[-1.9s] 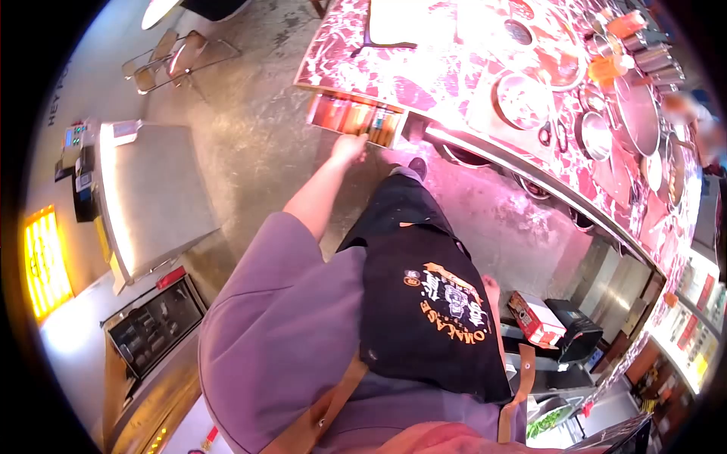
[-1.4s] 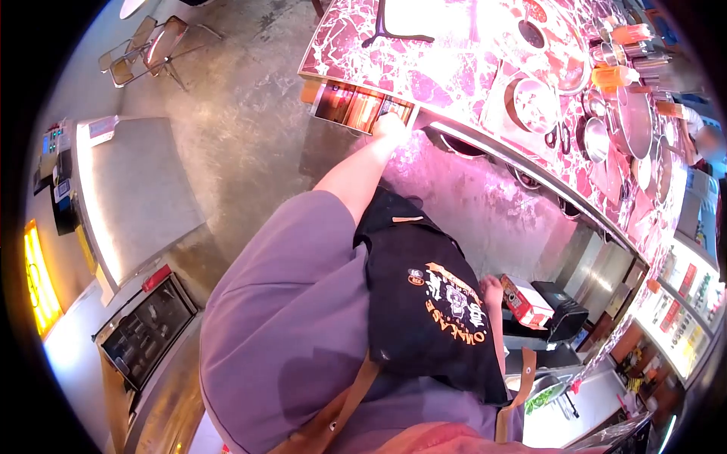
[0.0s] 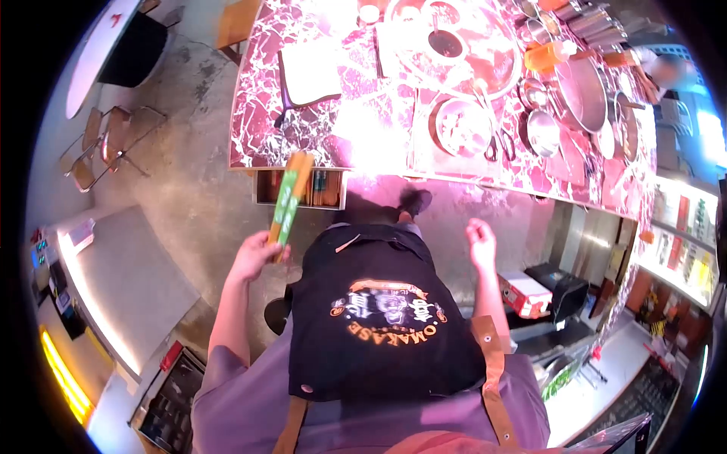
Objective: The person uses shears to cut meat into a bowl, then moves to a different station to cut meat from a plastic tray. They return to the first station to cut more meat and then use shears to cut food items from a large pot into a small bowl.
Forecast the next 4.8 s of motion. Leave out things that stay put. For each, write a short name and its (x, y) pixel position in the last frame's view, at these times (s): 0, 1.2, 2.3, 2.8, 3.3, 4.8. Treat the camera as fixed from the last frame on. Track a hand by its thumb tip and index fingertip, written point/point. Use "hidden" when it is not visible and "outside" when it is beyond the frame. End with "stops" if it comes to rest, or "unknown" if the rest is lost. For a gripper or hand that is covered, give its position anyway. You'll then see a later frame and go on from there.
bunch of chopsticks in green sleeves: (289, 204) (314, 93) stops
black-handled kitchen shears: (495, 128) (493, 131) (457, 39) (458, 34) (508, 54) (528, 160)
left hand: (282, 240)/(286, 236) (420, 85)/(422, 88) (413, 44)/(412, 48) (410, 49)/(409, 51) (417, 61)/(415, 56) (437, 159)/(437, 153)
right hand: (468, 227)/(470, 221) (488, 150)/(506, 136) (470, 47)/(466, 33) (475, 41)/(470, 33) (523, 72)/(522, 44) (537, 183)/(538, 153)

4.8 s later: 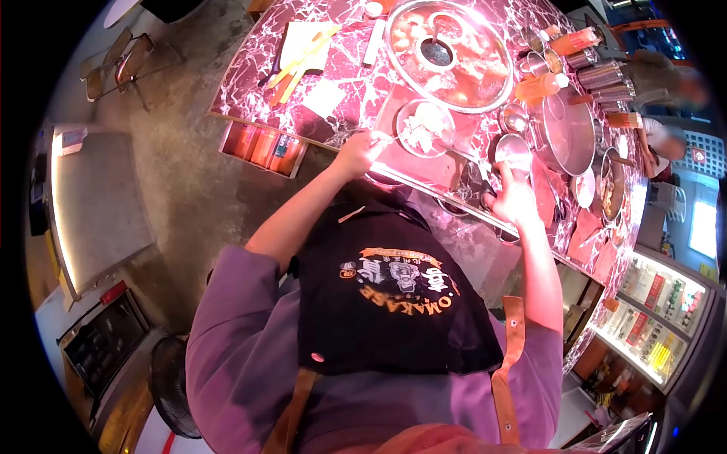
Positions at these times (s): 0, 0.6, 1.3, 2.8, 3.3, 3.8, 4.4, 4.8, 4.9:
black-handled kitchen shears: (483, 170) (466, 153) (482, 166) (473, 164) (456, 175) (476, 175) (475, 158) (471, 143) (471, 145)
thin metal fork: (393, 140) (397, 144) (394, 141) (402, 135) (391, 131) (380, 126) (396, 135) stops
left hand: (385, 143)/(389, 140) (389, 148)/(395, 147) (385, 145)/(391, 144) (388, 140)/(392, 137) (390, 147)/(393, 141) (355, 141)/(355, 139) (379, 141)/(378, 140) (381, 143)/(380, 141) (383, 144)/(383, 144)
right hand: (487, 193)/(494, 163) (473, 179)/(478, 153) (493, 192)/(493, 166) (477, 194)/(489, 170) (451, 177)/(454, 165) (480, 188)/(478, 173) (486, 188)/(493, 159) (484, 162)/(483, 143) (484, 168)/(483, 145)

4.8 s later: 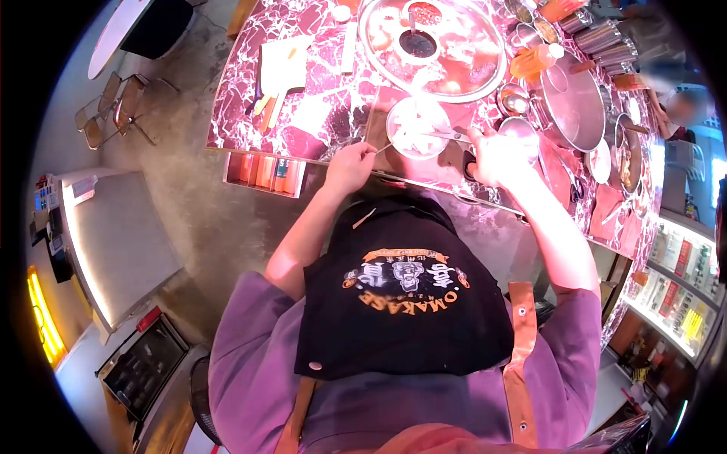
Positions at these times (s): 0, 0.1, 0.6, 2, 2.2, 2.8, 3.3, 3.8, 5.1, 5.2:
black-handled kitchen shears: (463, 140) (464, 141) (537, 177) (473, 140) (455, 139) (522, 159) (508, 143) (493, 141) (477, 153) (478, 153)
thin metal fork: (387, 146) (389, 147) (476, 140) (386, 133) (387, 124) (457, 130) (403, 128) (402, 131) (401, 150) (401, 151)
left hand: (371, 154)/(371, 151) (373, 155)/(375, 153) (454, 151)/(452, 149) (369, 147)/(370, 142) (370, 132)/(370, 129) (439, 135)/(441, 134) (390, 137)/(392, 133) (390, 136)/(394, 132) (380, 160)/(380, 157) (382, 161)/(384, 157)
right hand: (480, 158)/(476, 137) (481, 164)/(477, 139) (541, 202)/(548, 176) (497, 161)/(486, 137) (482, 161)/(473, 136) (532, 186)/(535, 160) (525, 169)/(521, 141) (509, 169)/(506, 139) (500, 175)/(493, 153) (502, 177)/(494, 155)

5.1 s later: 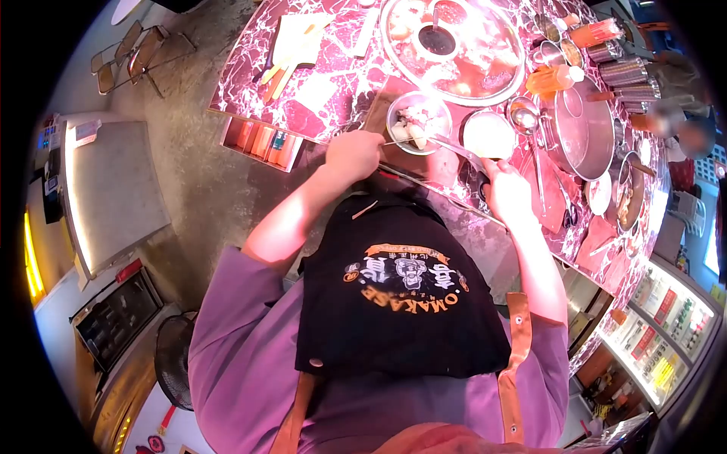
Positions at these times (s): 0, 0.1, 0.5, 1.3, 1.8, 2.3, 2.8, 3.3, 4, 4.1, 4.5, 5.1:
black-handled kitchen shears: (473, 159) (474, 159) (521, 177) (456, 156) (471, 167) (505, 192) (468, 151) (501, 188) (541, 324) (545, 326) (605, 289) (642, 221)
thin metal fork: (396, 142) (396, 142) (450, 143) (377, 138) (399, 132) (456, 150) (380, 116) hidden hidden hidden hidden (604, 243)
small steel bowl: (488, 137) (488, 137) (488, 137) (488, 137) (488, 137) (488, 137) (488, 137) (488, 137) (529, 193) (552, 221) (599, 247) (596, 240)
left hand: (373, 148)/(375, 145) (376, 149)/(379, 146) (425, 150)/(433, 144) (352, 140)/(355, 138) (378, 138)/(384, 134) (430, 153)/(436, 150) (366, 127)/(369, 124) (425, 162)/(425, 160) (505, 188)/(506, 177) (531, 215)/(534, 204) (590, 243)/(591, 235) (598, 253)/(597, 246)
right hand: (492, 185)/(489, 162) (493, 187)/(489, 164) (528, 207)/(532, 181) (472, 184)/(472, 157) (480, 200)/(488, 171) (498, 217)/(516, 199) (476, 175)/(483, 157) (496, 209)/(511, 190) (532, 327)/(542, 322) (537, 330)/(546, 325) (599, 297)/(605, 291) (644, 231)/(642, 225)

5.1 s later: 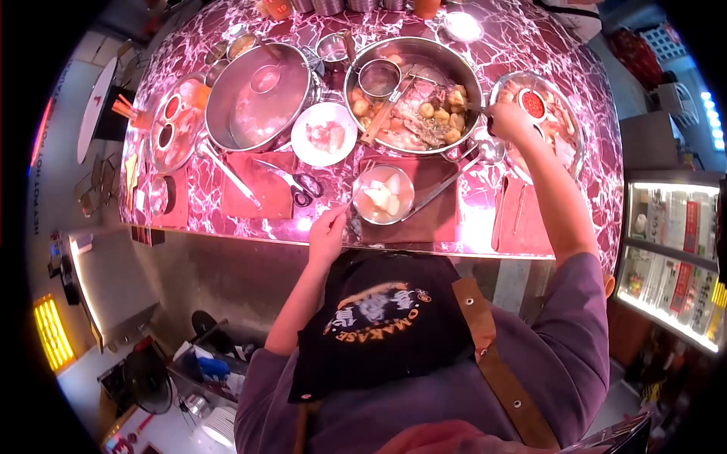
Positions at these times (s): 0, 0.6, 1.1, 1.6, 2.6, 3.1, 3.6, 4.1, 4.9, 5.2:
black-handled kitchen shears: (482, 110) (478, 137) (440, 193) (416, 210) (493, 152) (448, 113) (425, 116) (446, 128) (470, 129) (470, 147)
thin metal fork: (360, 193) (408, 135) (374, 197) (363, 215) (385, 170) hidden hidden hidden (391, 157) (404, 150)
wooden-handled ladle: (384, 112) (384, 112) (384, 112) (384, 112) (384, 112) (383, 113) (368, 87) (371, 92) (376, 106) (376, 106)
left hand: (344, 214)/(346, 205) (399, 151)/(400, 149) (363, 210)/(366, 203) (353, 226)/(355, 219) (364, 193)/(364, 186) (362, 148)/(350, 150) (340, 106)/(334, 111) (344, 109)/(344, 113) (383, 169)/(383, 164) (389, 169)/(390, 164)
right hand: (498, 123)/(492, 117) (499, 158)/(483, 137) (460, 217)/(452, 187) (439, 228)/(430, 205) (512, 177)/(504, 155) (472, 121)/(459, 108) (446, 122)/(438, 113) (474, 142)/(459, 123) (493, 143)/(481, 128) (497, 164)/(483, 145)

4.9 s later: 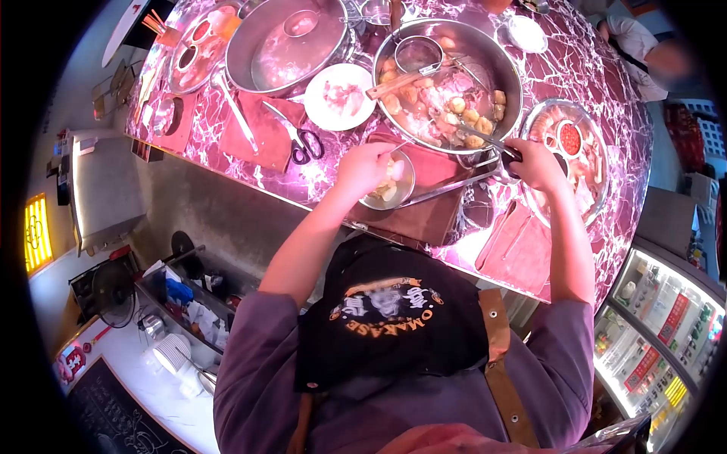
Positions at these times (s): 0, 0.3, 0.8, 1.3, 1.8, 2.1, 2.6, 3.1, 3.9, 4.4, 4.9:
black-handled kitchen shears: (495, 143) (488, 162) (425, 196) (486, 183) (513, 139) (502, 158) (515, 133) (422, 185) (412, 201) (533, 120) (537, 113)
thin metal fork: (401, 144) (417, 141) (362, 198) (327, 186) (423, 141) (430, 138) (405, 146) (353, 192) (342, 202) (354, 195) (432, 145)
left hand: (388, 154)/(391, 148) (394, 156)/(397, 150) (348, 209)/(354, 202) (311, 203)/(314, 196) (400, 160)/(402, 155) (414, 150)/(415, 143) (389, 163)/(393, 157) (338, 203)/(342, 198) (324, 223)/(328, 217) (336, 215)/(338, 207) (406, 166)/(410, 160)
right hand: (514, 167)/(508, 146) (510, 191)/(503, 165) (444, 224)/(442, 192) (496, 202)/(494, 179) (528, 160)/(523, 140) (520, 183)/(518, 154) (531, 151)/(529, 137) (446, 204)/(443, 185) (423, 218)/(421, 205) (549, 136)/(548, 125) (559, 125)/(549, 115)

